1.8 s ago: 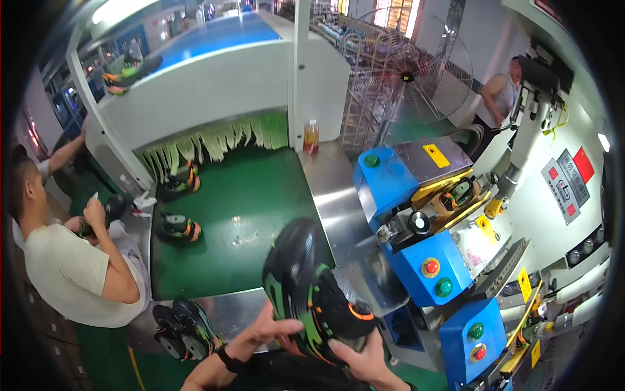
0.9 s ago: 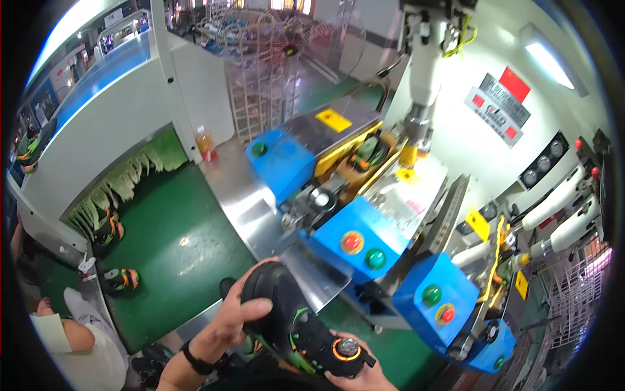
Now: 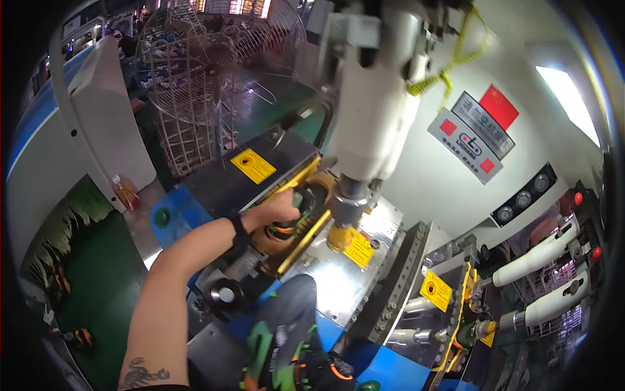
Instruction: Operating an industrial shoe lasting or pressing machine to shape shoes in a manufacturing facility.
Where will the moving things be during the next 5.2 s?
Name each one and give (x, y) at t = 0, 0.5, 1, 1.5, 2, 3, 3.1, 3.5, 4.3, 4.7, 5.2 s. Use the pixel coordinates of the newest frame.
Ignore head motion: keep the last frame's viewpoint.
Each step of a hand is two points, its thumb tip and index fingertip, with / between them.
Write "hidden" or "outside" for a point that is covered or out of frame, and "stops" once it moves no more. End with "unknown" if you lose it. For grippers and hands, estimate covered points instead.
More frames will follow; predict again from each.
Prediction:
black sneaker with green and orange trim: (291, 342) (264, 253) (289, 209) (289, 207) (289, 208) (282, 221) stops
black sneaker with green and orange trim: (293, 212) (165, 223) (132, 300) (155, 301) (158, 310) outside outside (156, 386) hidden hidden hidden
left hand: (299, 212)/(299, 198) (134, 263)/(133, 247) (120, 334)/(123, 327) (135, 330)/(138, 327) (145, 344)/(144, 332) outside outside outside/(157, 390) unknown
right hand: outside/(316, 380) (301, 282)/(297, 276) (311, 203)/(320, 209) (295, 207)/(315, 206) (287, 202)/(310, 204) outside outside/(233, 384) (191, 389)/(187, 368) unknown

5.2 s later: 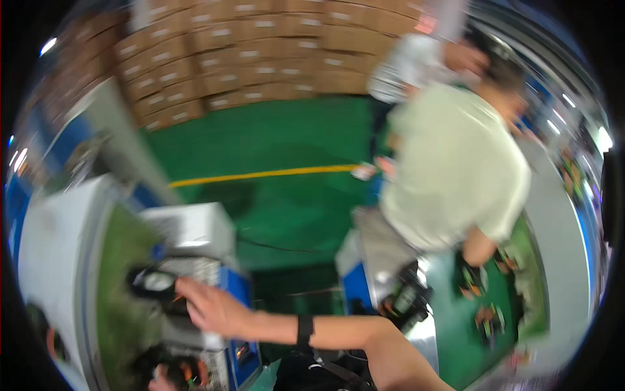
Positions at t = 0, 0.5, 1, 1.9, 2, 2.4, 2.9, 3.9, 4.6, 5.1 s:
black sneaker with green and orange trim: (161, 286) (233, 334) hidden hidden hidden hidden hidden hidden hidden hidden
black sneaker with green and orange trim: hidden (492, 325) (492, 325) (470, 359) (478, 369) outside outside hidden hidden hidden
left hand: (170, 356)/(174, 355) (401, 340)/(409, 316) (414, 315)/(420, 306) (469, 332)/(458, 351) (471, 355)/(461, 365) outside unknown
right hand: (193, 308)/(183, 285) (411, 360)/(411, 354) (462, 364)/(471, 366) (475, 377)/(491, 362) (467, 387)/(487, 370) outside outside outside unknown

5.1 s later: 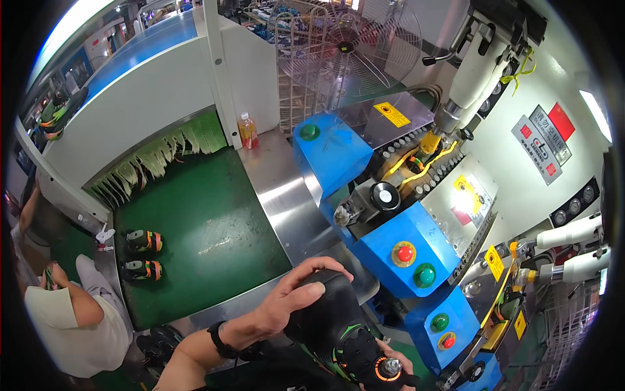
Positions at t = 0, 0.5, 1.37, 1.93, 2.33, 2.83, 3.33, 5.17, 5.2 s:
black sneaker with green and orange trim: (415, 164) (415, 164) (415, 164) (417, 161) (302, 151) (250, 242) (270, 242) (221, 353) (215, 354)
black sneaker with green and orange trim: (340, 330) (346, 339) (421, 294) (429, 235) (413, 164) (412, 161) (415, 158) hidden hidden
black sneaker with green and orange trim: (168, 344) (168, 344) (168, 344) hidden hidden hidden hidden (174, 327) (177, 321)
left hand: (316, 282)/(344, 271) (318, 290)/(348, 278) (378, 251)/(373, 234) (420, 158)/(420, 149) (273, 179)/(277, 159) (226, 258)/(230, 253) (249, 261)/(247, 255) (230, 353)/(214, 339) (228, 359)/(212, 345)
right hand: (360, 388)/(385, 349) outside/(390, 359) (420, 341)/(425, 315) (433, 297)/(447, 283) (431, 201)/(430, 196) (423, 167)/(435, 169) (415, 164)/(430, 168) (184, 320)/(180, 316) (188, 315)/(185, 311)

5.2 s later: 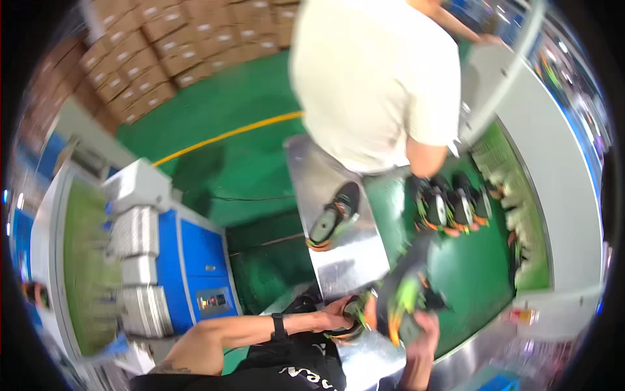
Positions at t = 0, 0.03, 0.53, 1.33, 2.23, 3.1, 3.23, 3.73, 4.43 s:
black sneaker with green and orange trim: (352, 315) (354, 312) (171, 299) (107, 296) hidden hidden hidden hidden hidden
black sneaker with green and orange trim: (405, 291) (411, 303) (179, 321) (85, 214) hidden hidden hidden hidden hidden
black sneaker with green and orange trim: (430, 205) (430, 205) (430, 205) (430, 205) (430, 205) (413, 345) (427, 371) hidden hidden
left hand: (351, 326)/(364, 303) (347, 326)/(360, 303) (197, 330)/(189, 295) (97, 294)/(94, 293) (376, 243)/(380, 232) (429, 309)/(435, 303) (444, 360)/(443, 366) unknown
right hand: (418, 314)/(415, 298) (425, 323)/(423, 310) (307, 301)/(305, 261) (139, 235)/(132, 219) (420, 265)/(436, 264) (405, 372)/(404, 372) outside outside outside

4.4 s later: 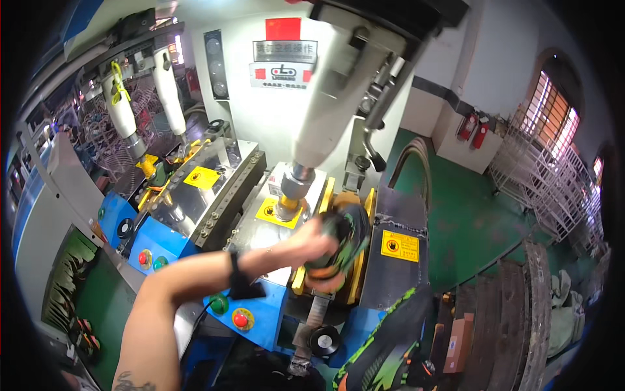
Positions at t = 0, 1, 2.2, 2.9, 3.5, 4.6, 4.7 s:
black sneaker with green and orange trim: (156, 181) (156, 181) (156, 181) (156, 181) (156, 181) (94, 306) (104, 339)
black sneaker with green and orange trim: (389, 352) (338, 243) (324, 236) (324, 236) (324, 236) hidden hidden
black sneaker with green and orange trim: (337, 242) (176, 348) (146, 341) (145, 332) stops
left hand: (331, 249)/(327, 232) (159, 372)/(158, 363) (154, 357)/(140, 346) (152, 329)/(153, 330) (128, 282)/(117, 269) (85, 326)/(79, 319) (100, 354)/(93, 349)
right hand: (394, 385)/(407, 372) (344, 239)/(357, 229) (178, 358)/(176, 350) (199, 362)/(201, 354) (288, 388)/(293, 383) (283, 376)/(284, 370) (278, 375)/(280, 368)

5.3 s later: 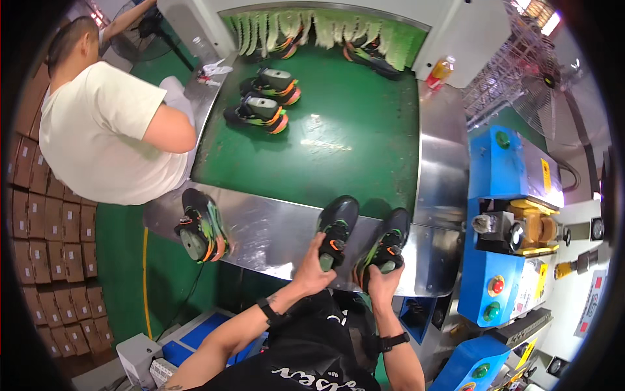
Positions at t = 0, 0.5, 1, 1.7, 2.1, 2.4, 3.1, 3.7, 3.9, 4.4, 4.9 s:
black sneaker with green and orange trim: (335, 232) (270, 270) (164, 384) outside outside outside hidden hidden hidden hidden hidden
black sneaker with green and orange trim: (385, 249) (361, 267) (145, 358) outside outside outside hidden hidden hidden hidden hidden
black sneaker with green and orange trim: hidden hidden hidden hidden hidden hidden (338, 114) (338, 114) (338, 114) (315, 140) (376, 222)
left hand: (331, 270)/(321, 235) (262, 303)/(257, 272) outside outside outside outside (140, 322)/(125, 314) (274, 189)/(273, 182) (273, 189)/(273, 184) (277, 180)/(279, 177) (359, 233)/(376, 230)
right hand: (374, 270)/(400, 257) (387, 279)/(385, 263) (163, 345)/(148, 328) outside/(148, 390) (188, 360)/(187, 357) (197, 354)/(195, 350) (234, 313)/(228, 306) (339, 196)/(354, 182) (339, 144)/(360, 120) (308, 146)/(332, 147) (376, 301)/(424, 250)

